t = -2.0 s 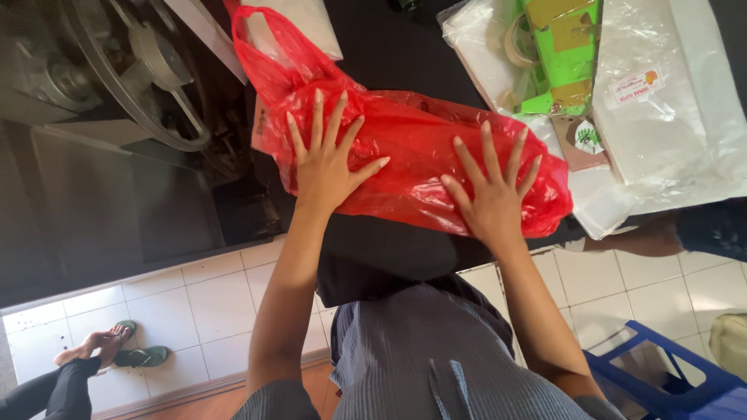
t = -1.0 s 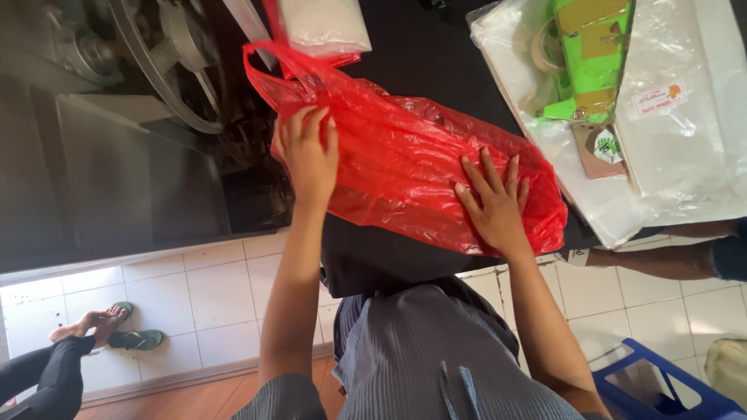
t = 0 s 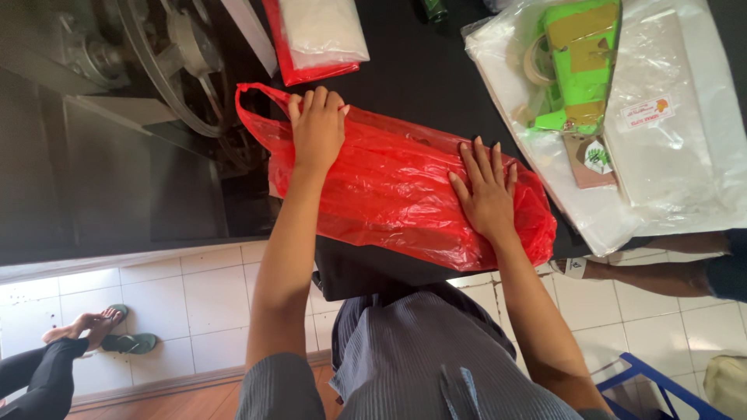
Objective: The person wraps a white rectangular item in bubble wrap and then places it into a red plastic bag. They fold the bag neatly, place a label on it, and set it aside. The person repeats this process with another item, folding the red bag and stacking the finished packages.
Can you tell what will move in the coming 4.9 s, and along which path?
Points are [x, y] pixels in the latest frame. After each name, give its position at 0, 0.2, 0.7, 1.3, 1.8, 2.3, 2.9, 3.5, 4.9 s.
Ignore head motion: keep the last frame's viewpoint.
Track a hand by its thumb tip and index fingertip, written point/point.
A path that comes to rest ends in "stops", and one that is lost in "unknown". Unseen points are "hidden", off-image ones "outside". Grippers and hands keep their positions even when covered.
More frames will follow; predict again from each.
red plastic bag with handwritten label: [409, 187] [409, 185] [409, 192] [405, 193] [431, 191] [413, 183] [414, 192] [417, 193] [408, 199]
left hand: [343, 101]/[338, 102] [365, 113]/[362, 102] [419, 188]/[421, 154] [379, 286]/[402, 252] [374, 234]/[373, 240] [356, 235]/[356, 238] [366, 231]/[348, 225] [430, 222]/[415, 191] [388, 190]/[366, 157]
right hand: [451, 177]/[465, 143] [454, 175]/[469, 141] [513, 175]/[499, 144] [478, 186]/[437, 187] [480, 195]/[464, 179] [472, 202]/[475, 200] [482, 204]/[510, 177] [396, 170]/[385, 143] [406, 189]/[407, 151]

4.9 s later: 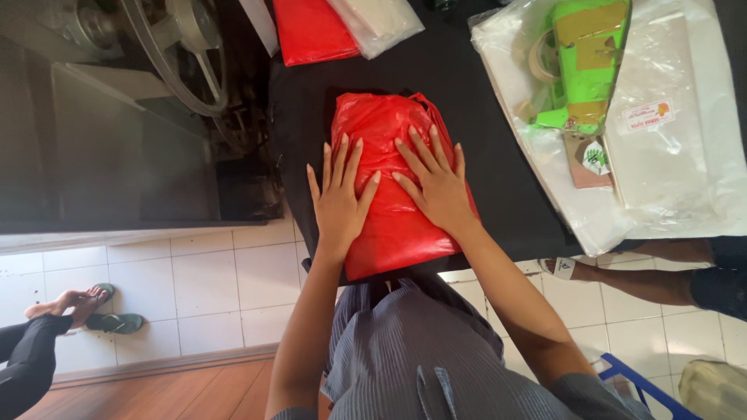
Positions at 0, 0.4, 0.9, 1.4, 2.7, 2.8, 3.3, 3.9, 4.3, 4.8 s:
left hand: [377, 177]/[357, 141] [328, 178]/[316, 164] [361, 172]/[356, 155] [348, 218]/[371, 213] [357, 176]/[350, 182] [355, 174]/[350, 184] [402, 161]/[390, 143] [393, 163]/[387, 134] [390, 162]/[384, 131] [387, 155]/[381, 127]
right hand: [396, 177]/[399, 138] [454, 145]/[491, 117] [426, 175]/[424, 150] [459, 207]/[422, 192] [442, 169]/[452, 165] [440, 165]/[449, 163] [437, 169]/[446, 165] [405, 170]/[404, 141] [401, 169]/[402, 138] [402, 179]/[425, 135]

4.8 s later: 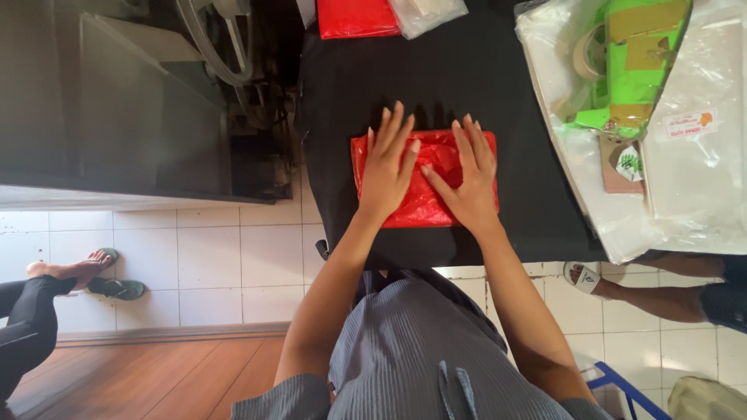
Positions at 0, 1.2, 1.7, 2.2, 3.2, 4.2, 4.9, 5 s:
red plastic bag with handwritten label: [425, 178] [424, 222] [417, 217] [419, 215] [418, 206] [417, 195] [428, 193] [427, 194]
left hand: [416, 144]/[411, 115] [412, 248]/[410, 215] [408, 273]/[400, 252] [405, 260]/[408, 236] [372, 244]/[359, 250] [382, 214]/[363, 193] [414, 200]/[389, 164] [412, 201]/[387, 161]
right hand: [428, 170]/[457, 127] [441, 306]/[440, 278] [510, 283]/[518, 288] [459, 299]/[447, 271] [466, 254]/[467, 229] [400, 198]/[397, 164] [411, 197]/[405, 167] [413, 192]/[408, 166]

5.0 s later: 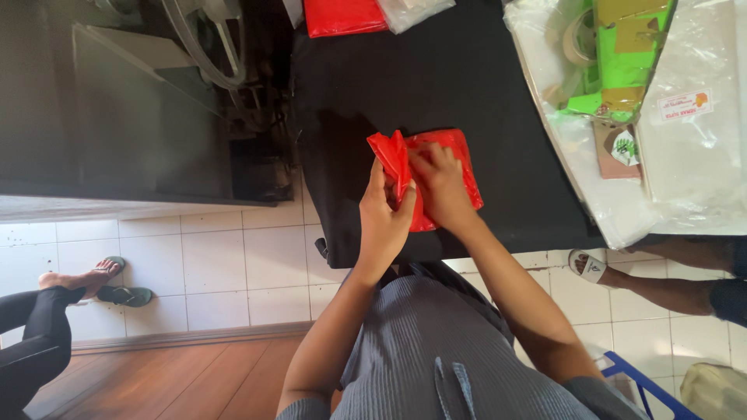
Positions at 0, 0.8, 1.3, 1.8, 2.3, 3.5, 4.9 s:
red plastic bag with handwritten label: [426, 178] [445, 160] [422, 127] [407, 167] [394, 123] [381, 129] [386, 145]
left hand: [412, 184]/[386, 146] [426, 193]/[403, 145] [445, 179]/[434, 127] [396, 140]/[395, 128] [353, 86]/[350, 69] [381, 112]/[380, 76] [374, 112]/[371, 113]
right hand: [412, 178]/[407, 153] [450, 156]/[473, 149] [452, 160]/[457, 131] [433, 144]/[429, 126] [409, 93]/[412, 99] [386, 138]/[406, 103] [398, 153]/[407, 106]

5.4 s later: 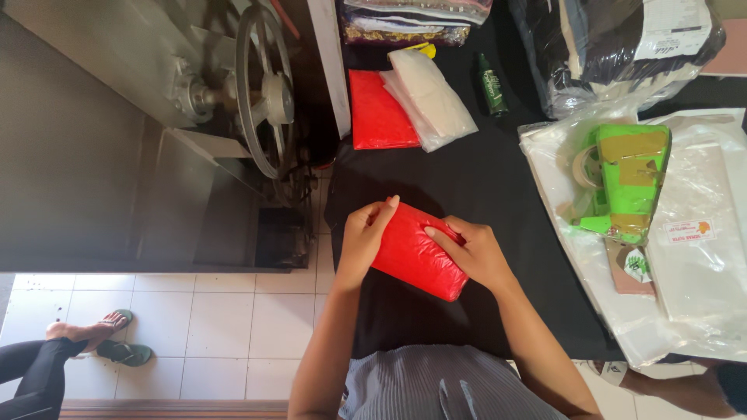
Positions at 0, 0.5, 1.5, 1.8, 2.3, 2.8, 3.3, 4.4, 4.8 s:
red plastic bag with handwritten label: [418, 249] [418, 232] [499, 136] [402, 21] [371, 31] [398, 44] [394, 45] [384, 38] [385, 37]
folded white plastic bags: [430, 99] [430, 99] [471, 83] [489, 66] stops
left hand: [395, 198]/[398, 219] [385, 177]/[394, 179] [457, 164]/[458, 156] [382, 120]/[368, 95] [409, 83]/[384, 39] [397, 75]/[403, 24] [394, 82]/[395, 47] [388, 59]/[385, 34] [390, 71]/[406, 44]
right hand: [431, 232]/[435, 232] [446, 224]/[442, 223] [532, 140]/[519, 141] [431, 66]/[425, 39] [387, 58]/[366, 10] [427, 65]/[409, 37] [393, 25]/[363, 16] [380, 12]/[348, 8] [387, 14]/[351, 10]

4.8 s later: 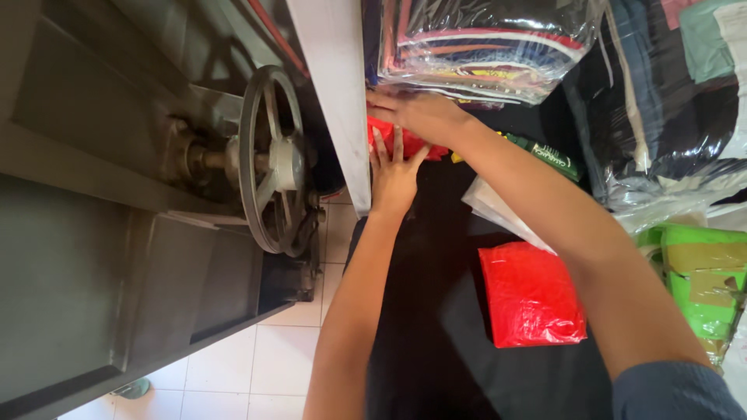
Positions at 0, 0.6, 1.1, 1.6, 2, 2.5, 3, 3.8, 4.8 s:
red plastic bag with handwritten label: [405, 139] [403, 141] [405, 139] [405, 134] [409, 142] [412, 148] [412, 148] [412, 148] [399, 163]
stack of folded clothes in clear plastic: [481, 47] [479, 55] [479, 53] [478, 57] [480, 58] [474, 39] [473, 32] [465, 42] [449, 119]
left hand: [408, 166]/[428, 140] [435, 174]/[432, 144] [440, 169]/[432, 141] [442, 159]/[434, 132] [434, 170]/[416, 133] [407, 70]/[372, 48] [399, 77]/[377, 57] [390, 74]/[365, 52] [422, 203]/[411, 173]
right hand: [408, 115]/[367, 110] [458, 113]/[449, 93] [453, 105]/[451, 86] [448, 120]/[454, 108] [435, 142]/[433, 128] [503, 92]/[545, 53] [507, 84]/[540, 51] [495, 83]/[539, 44] [549, 277]/[554, 267]

